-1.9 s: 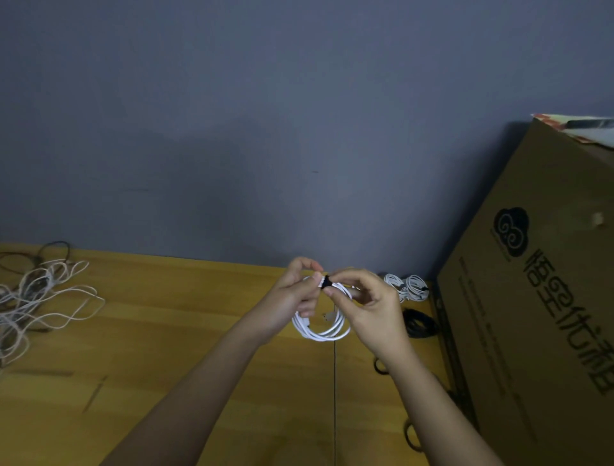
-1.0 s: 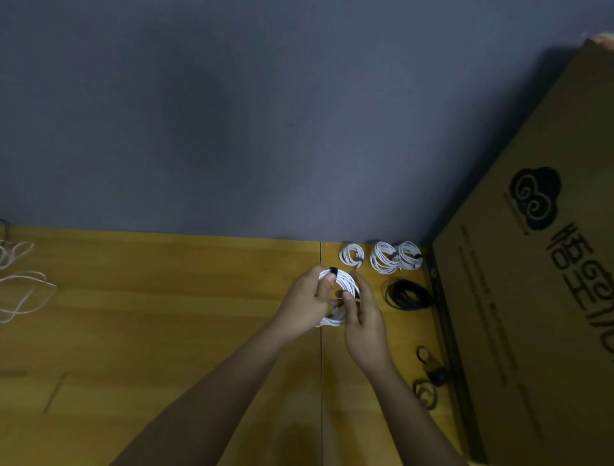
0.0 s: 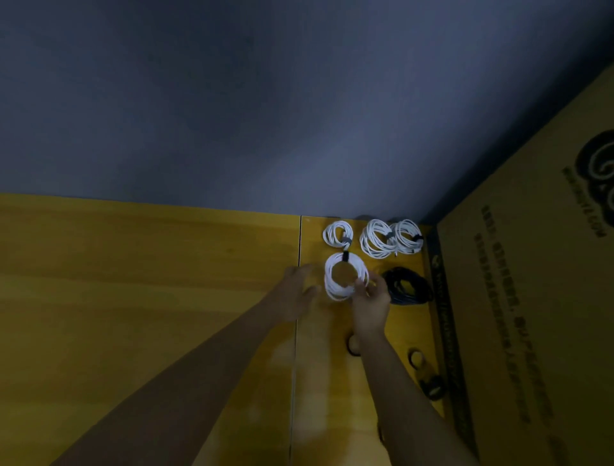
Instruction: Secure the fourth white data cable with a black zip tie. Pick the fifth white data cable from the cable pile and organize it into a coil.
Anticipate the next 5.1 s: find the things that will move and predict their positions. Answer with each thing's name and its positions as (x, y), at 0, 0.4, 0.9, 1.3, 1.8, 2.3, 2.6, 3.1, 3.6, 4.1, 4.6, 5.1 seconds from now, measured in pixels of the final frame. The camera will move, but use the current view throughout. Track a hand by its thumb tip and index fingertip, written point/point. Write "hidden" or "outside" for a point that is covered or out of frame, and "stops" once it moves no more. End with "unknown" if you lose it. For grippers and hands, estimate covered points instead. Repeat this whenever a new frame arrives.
left hand: (317, 286)/(312, 268) (252, 299)/(256, 293) outside outside outside outside outside outside unknown
right hand: (358, 277)/(361, 275) (328, 289)/(335, 279) (40, 345)/(54, 331) outside outside outside outside outside outside unknown

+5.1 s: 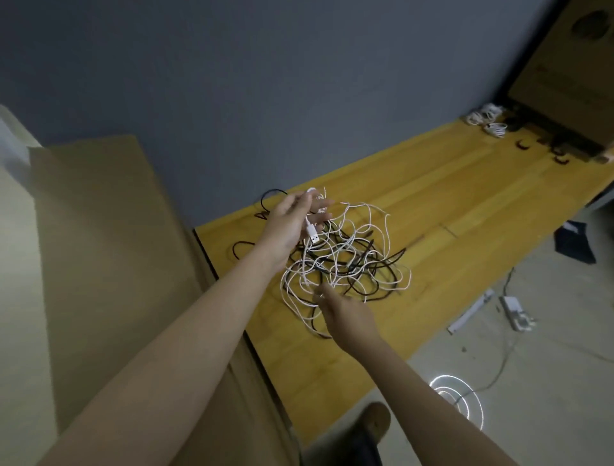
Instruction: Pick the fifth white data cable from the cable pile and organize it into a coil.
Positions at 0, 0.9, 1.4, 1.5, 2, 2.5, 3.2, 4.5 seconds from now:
white data cable: (314, 235) (349, 235) (348, 238) (340, 236) (328, 235) (348, 240) (342, 236) (319, 203)
left hand: (307, 194)/(319, 193) (352, 221)/(364, 215) (347, 223)/(347, 256) (335, 223)/(338, 244) (342, 228)/(334, 243) (345, 220)/(332, 243) (343, 211)/(330, 265) (310, 191)/(321, 215)
right hand: (316, 294)/(318, 291) (365, 262)/(367, 261) (350, 226)/(348, 226) (343, 252)/(335, 255) (328, 308)/(325, 304) (363, 233)/(347, 251) (370, 205)/(369, 204) (383, 208)/(376, 216)

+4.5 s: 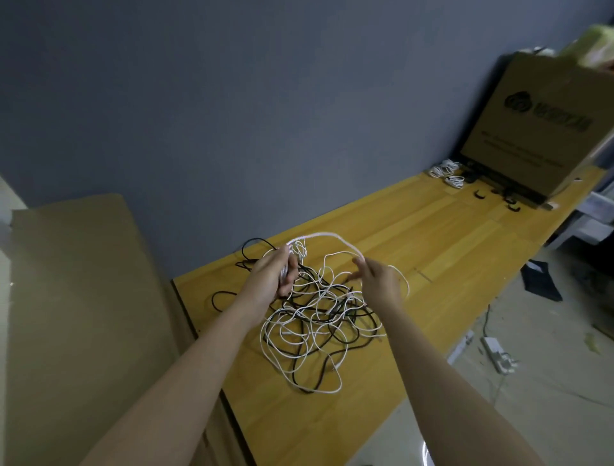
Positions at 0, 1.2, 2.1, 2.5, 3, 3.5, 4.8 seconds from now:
white data cable: (297, 255) (314, 293) (306, 278) (304, 280) (315, 280) (313, 280) (320, 299)
left hand: (287, 245)/(298, 268) (317, 261)/(309, 305) (303, 255)/(309, 272) (302, 258)/(311, 271) (302, 256)/(307, 269) (317, 262)/(314, 270) (324, 276)/(312, 296)
right hand: (357, 258)/(351, 266) (322, 282)/(310, 284) (324, 247)/(301, 261) (315, 253)/(303, 272) (339, 272)/(330, 282) (328, 310)/(324, 299) (339, 289)/(339, 299)

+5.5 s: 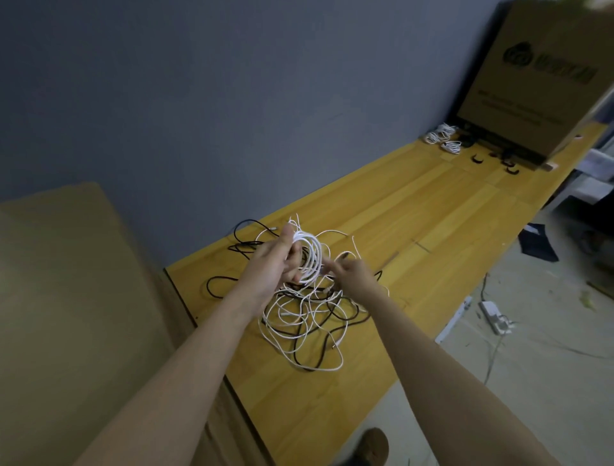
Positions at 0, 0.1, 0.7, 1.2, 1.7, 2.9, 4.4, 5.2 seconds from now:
white data cable: (304, 258) (299, 252) (315, 281) (294, 248) (306, 265) (321, 287) (311, 256) (284, 246)
left hand: (292, 224)/(297, 254) (289, 225)/(297, 249) (328, 258)/(313, 280) (291, 225)/(288, 249) (318, 247)/(302, 266) (329, 262)/(328, 292) (293, 230)/(291, 255) (294, 234)/(298, 237)
right hand: (323, 254)/(322, 274) (312, 289)/(308, 300) (335, 275)/(340, 282) (382, 156)/(374, 149) (349, 253)/(343, 271) (345, 267)/(343, 262) (326, 281)/(326, 277) (302, 312)/(308, 308)

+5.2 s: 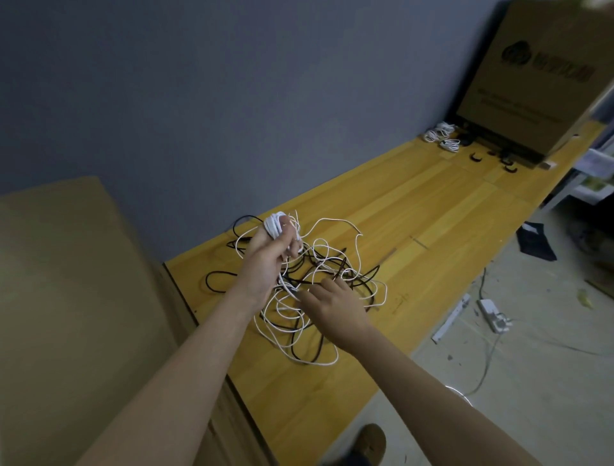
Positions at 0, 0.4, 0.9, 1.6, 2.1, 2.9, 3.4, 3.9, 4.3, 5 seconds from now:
white data cable: (281, 237) (319, 271) (308, 249) (319, 280) (304, 260) (296, 238) (300, 226) (306, 229) (327, 241) (347, 245)
left hand: (291, 225)/(295, 229) (331, 258)/(319, 279) (292, 221)/(300, 245) (319, 234)/(325, 287) (288, 219)/(306, 262) (281, 214)/(290, 232) (281, 200)/(293, 215) (295, 203)/(303, 221) (326, 214)/(323, 233) (349, 214)/(348, 230)
right hand: (299, 303)/(305, 300) (337, 264)/(339, 262) (318, 284)/(306, 292) (317, 261)/(319, 248) (317, 246)/(298, 254) (320, 229)/(297, 222) (319, 225)/(304, 211) (323, 227)/(316, 203) (340, 234)/(335, 229) (359, 244)/(348, 224)

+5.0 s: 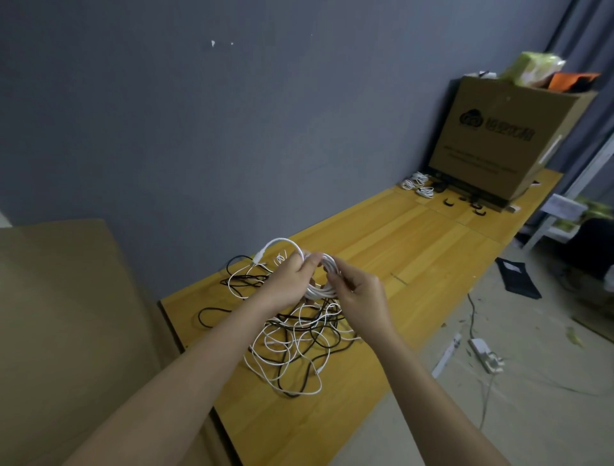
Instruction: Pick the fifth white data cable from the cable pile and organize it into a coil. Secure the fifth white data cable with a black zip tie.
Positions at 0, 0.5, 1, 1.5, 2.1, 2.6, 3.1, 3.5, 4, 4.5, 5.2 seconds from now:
white data cable: (319, 275) (333, 295) (379, 273) (472, 238) (473, 192) (467, 189) (481, 188) (479, 191) (479, 197) (480, 178) (478, 156)
small curled black tie: hidden hidden hidden (462, 199) (462, 199) (462, 199) (462, 199) (462, 199) (462, 198) (463, 177) (468, 149)
left hand: (320, 249)/(321, 263) (344, 274)/(335, 278) (385, 248)/(377, 265) (464, 219)/(467, 231) (466, 180)/(467, 187) (462, 180)/(463, 185) (479, 186)/(470, 189) (474, 186)/(467, 192) (462, 195)/(458, 197) (460, 176)/(466, 174) (465, 151)/(471, 145)
right hand: (328, 273)/(320, 257) (338, 248)/(337, 252) (428, 247)/(418, 259) (481, 221)/(465, 218) (480, 183)/(467, 186) (470, 185)/(465, 187) (484, 183)/(480, 187) (483, 187)/(478, 190) (482, 191)/(477, 194) (482, 173)/(481, 178) (477, 151)/(477, 156)

